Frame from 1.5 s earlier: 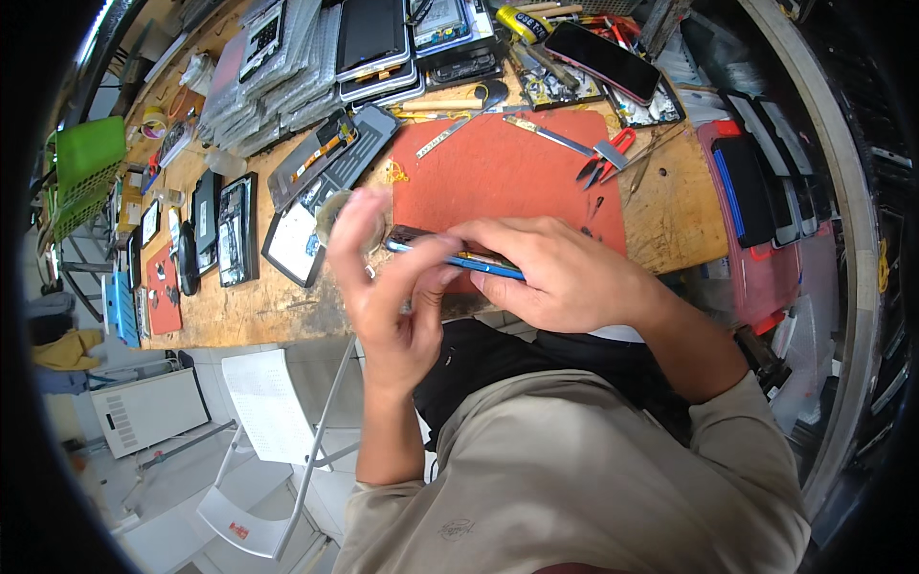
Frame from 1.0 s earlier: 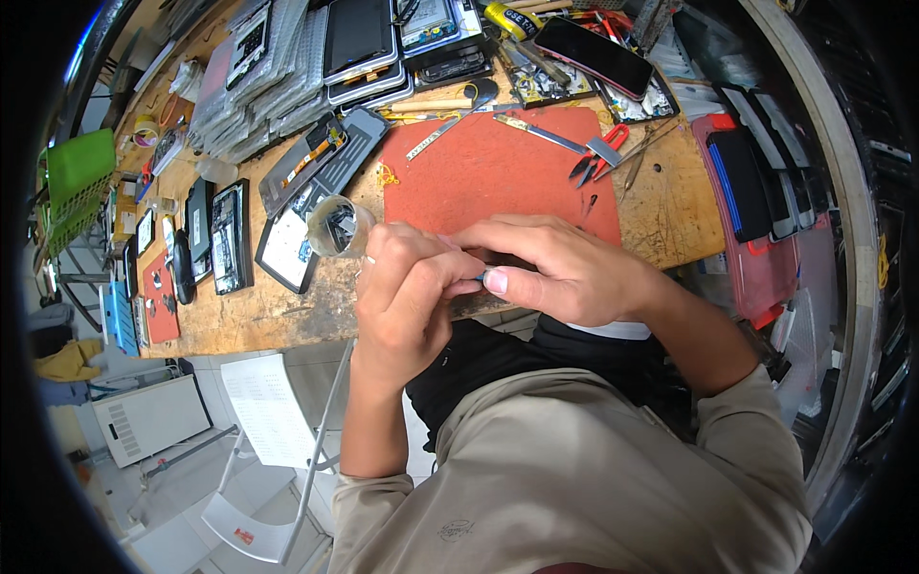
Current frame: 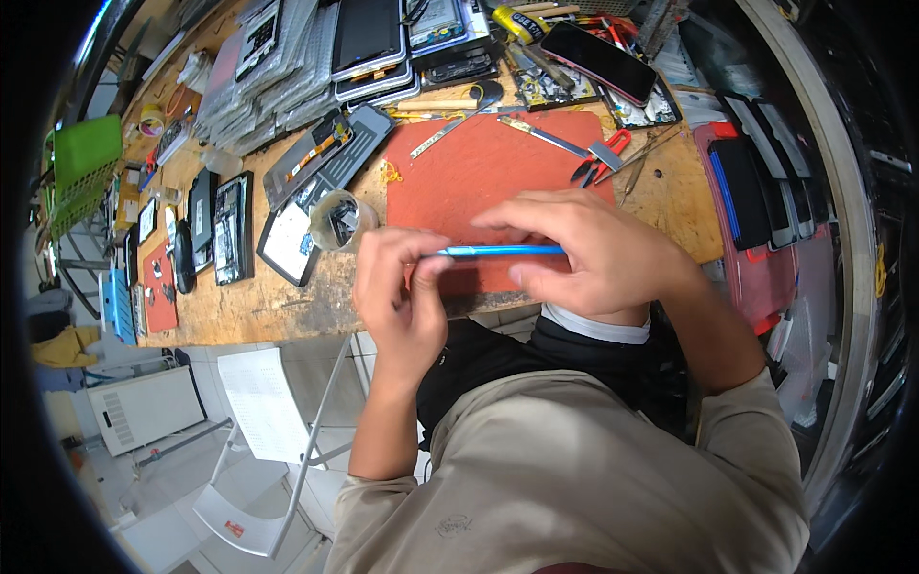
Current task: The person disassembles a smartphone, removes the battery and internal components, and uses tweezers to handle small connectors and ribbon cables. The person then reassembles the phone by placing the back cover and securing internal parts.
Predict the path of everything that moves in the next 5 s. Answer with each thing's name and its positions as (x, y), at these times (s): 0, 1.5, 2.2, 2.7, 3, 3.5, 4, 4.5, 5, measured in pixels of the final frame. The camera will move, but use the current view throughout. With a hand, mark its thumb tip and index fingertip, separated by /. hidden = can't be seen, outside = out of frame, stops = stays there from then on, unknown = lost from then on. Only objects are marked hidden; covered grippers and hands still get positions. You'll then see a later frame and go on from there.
blue smartphone: (481, 254) (479, 242) (478, 246) (480, 244) (466, 250) (470, 250) (474, 197) (482, 86) (482, 117)
left hand: (450, 250)/(443, 241) (439, 268)/(453, 239) (438, 269)/(452, 243) (437, 267)/(453, 242) (441, 267)/(447, 242) (441, 275)/(453, 248) (425, 198)/(443, 176) (438, 16)/outside (438, 62)/(445, 54)
right hand: (517, 266)/(480, 222) (515, 252)/(493, 231) (516, 255)/(494, 234) (515, 254)/(495, 230) (511, 259)/(492, 243) (510, 254)/(493, 242) (491, 194)/(462, 187) (512, 55)/(440, 100) (507, 98)/(436, 122)

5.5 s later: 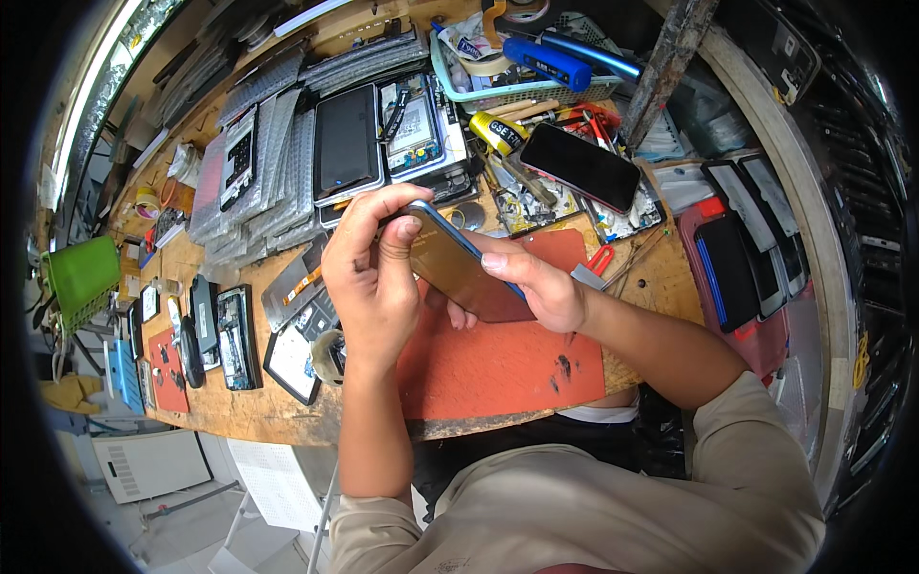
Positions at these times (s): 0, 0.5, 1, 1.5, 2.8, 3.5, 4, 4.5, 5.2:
blue smartphone: (462, 267) (461, 270) (464, 273) (461, 271) (460, 266) (494, 207) (491, 219) (487, 224) (487, 226)
left hand: (409, 213)/(419, 198) (415, 216)/(422, 200) (420, 219)/(429, 204) (420, 214)/(428, 198) (409, 210)/(417, 194) (448, 219)/(401, 132) (457, 239)/(405, 138) (445, 235)/(395, 144) (440, 232)/(390, 148)
right hand: (488, 253)/(426, 270) (492, 255)/(420, 258) (493, 264)/(421, 269) (490, 262)/(420, 257) (489, 247)/(418, 258) (546, 158)/(453, 196) (544, 169)/(448, 214) (544, 172)/(446, 219) (546, 176)/(446, 228)

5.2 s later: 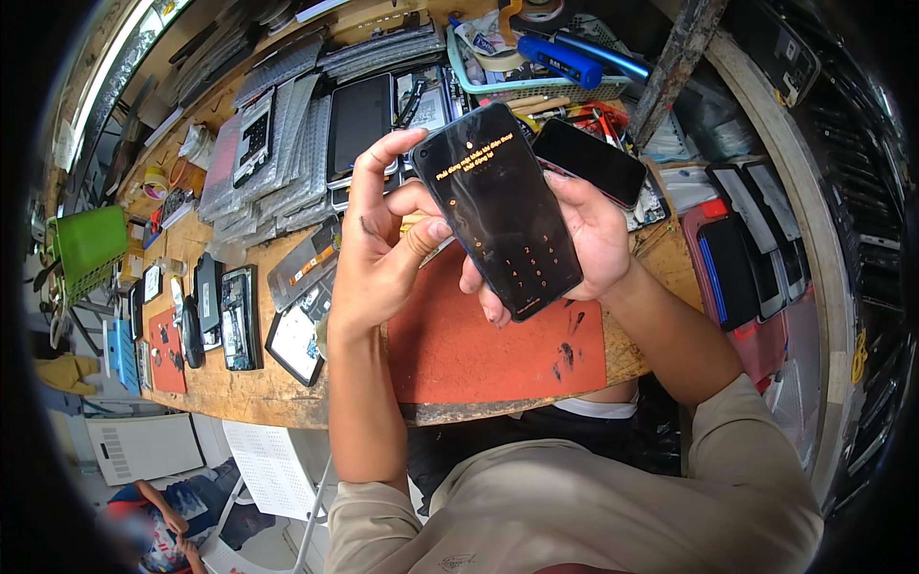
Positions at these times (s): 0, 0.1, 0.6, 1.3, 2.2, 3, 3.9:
blue smartphone: (498, 210) (498, 210) (501, 204) (473, 247) (478, 240) (478, 248) (493, 210)
left hand: (454, 213)/(408, 131) (455, 215)/(408, 129) (463, 221)/(420, 126) (465, 209)/(441, 188) (472, 203)/(451, 174) (471, 212)/(449, 186) (263, 328)/(224, 294)
right hand: (557, 165)/(459, 210) (553, 165)/(458, 207) (555, 162)/(460, 201) (491, 233)/(431, 231) (503, 223)/(438, 227) (496, 239)/(433, 229) (541, 190)/(468, 209)

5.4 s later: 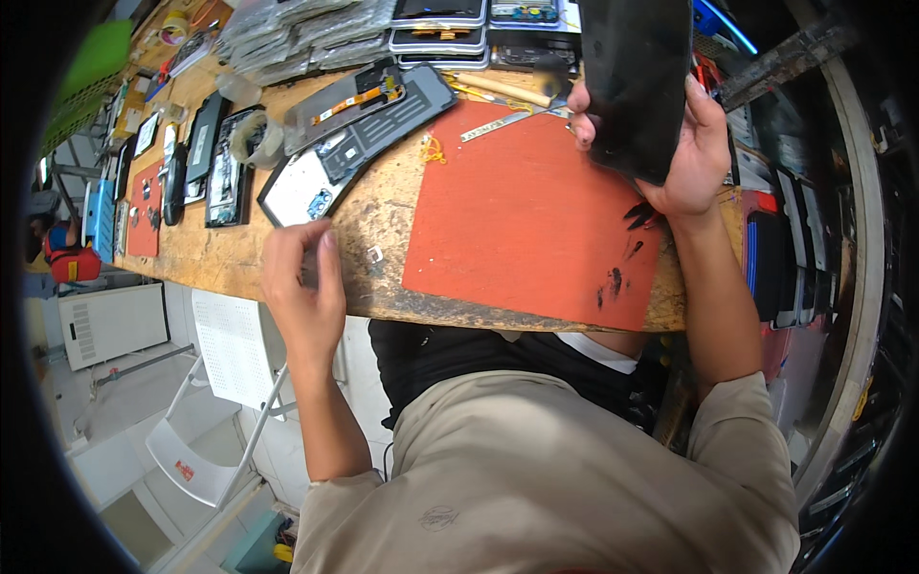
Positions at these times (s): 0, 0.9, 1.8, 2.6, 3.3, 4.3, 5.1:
blue smartphone: (633, 83) (674, 90) (659, 107) (654, 107) (501, 135) (447, 175) (487, 180)
left hand: (332, 240)/(321, 226) (514, 179)/(516, 166) (503, 204)/(517, 182) (427, 106)/(415, 84) (478, 112)/(431, 60) (364, 101)/(355, 99) (486, 115)/(431, 95)
right hand: (693, 74)/(598, 60) (729, 56)/(647, 19) (724, 53)/(635, 16) (703, 57)/(609, 51) (546, 165)/(498, 138) (542, 212)/(531, 213) (535, 194)/(531, 187)

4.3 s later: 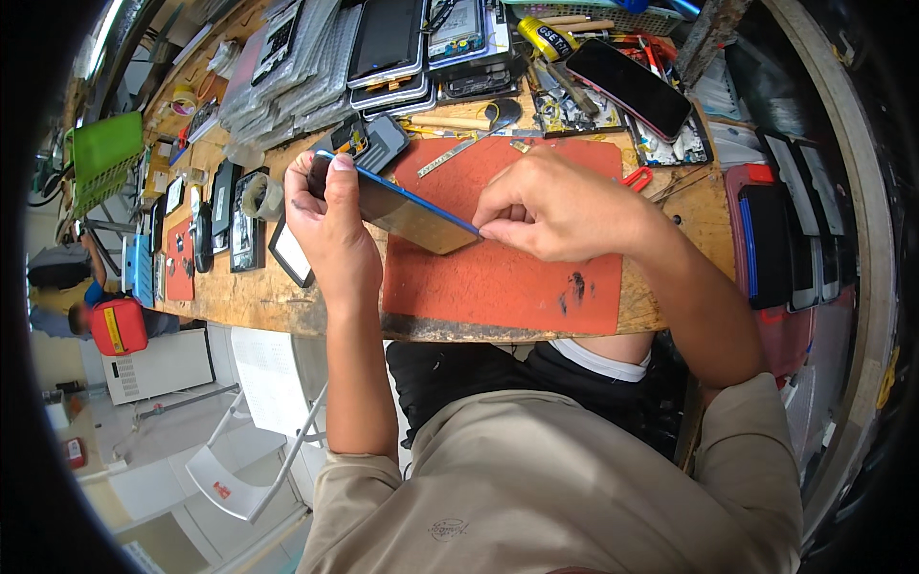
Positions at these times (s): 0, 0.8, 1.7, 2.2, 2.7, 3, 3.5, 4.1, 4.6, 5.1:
blue smartphone: (402, 210) (422, 209) (419, 223) (494, 246) (490, 240) (513, 253) (483, 257) (494, 250) (508, 253) (389, 194)
left hand: (327, 160)/(322, 158) (404, 155)/(363, 148) (468, 221)/(406, 185) (499, 262)/(503, 217) (507, 262)/(503, 175) (535, 285)/(537, 185) (561, 288)/(553, 209) (463, 236)/(455, 211) (506, 215)/(424, 165) (457, 196)/(371, 148)
right hand: (494, 228)/(489, 231) (474, 213)/(471, 207) (467, 211)/(431, 185) (540, 256)/(515, 233) (551, 262)/(525, 237) (559, 273)/(534, 247) (580, 299)/(587, 289) (541, 236)/(554, 239) (443, 198)/(440, 198) (442, 193)/(380, 166)

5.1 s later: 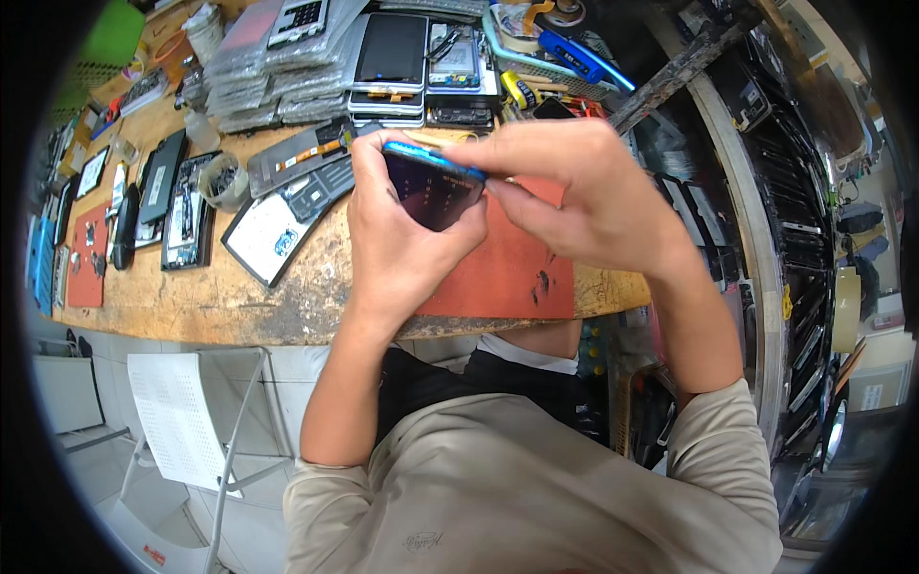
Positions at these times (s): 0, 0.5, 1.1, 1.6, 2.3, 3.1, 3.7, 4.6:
blue smartphone: (434, 184) (503, 215) (461, 254) (450, 246) (436, 298) (439, 299) (450, 295) (471, 250)
phone midframe with black cover plate: hidden hidden hidden hidden (429, 281) (531, 207) (544, 196) (544, 196)
small ribbon cable: hidden hidden hidden hidden hidden hidden (405, 281) (432, 302)
left hand: (480, 197)/(407, 142) (487, 239)/(512, 179) (515, 289)/(497, 225) (448, 275)/(422, 214) (419, 330)/(347, 262) (392, 336)/(392, 325) (381, 281)/(382, 269) (418, 318)/(421, 310)
right hand: (503, 185)/(458, 153) (543, 229)/(521, 169) (537, 285)/(546, 281) (500, 254)/(512, 248) (485, 337)/(470, 250) (548, 262)/(568, 200) (483, 352)/(478, 284) (449, 292)/(444, 293)

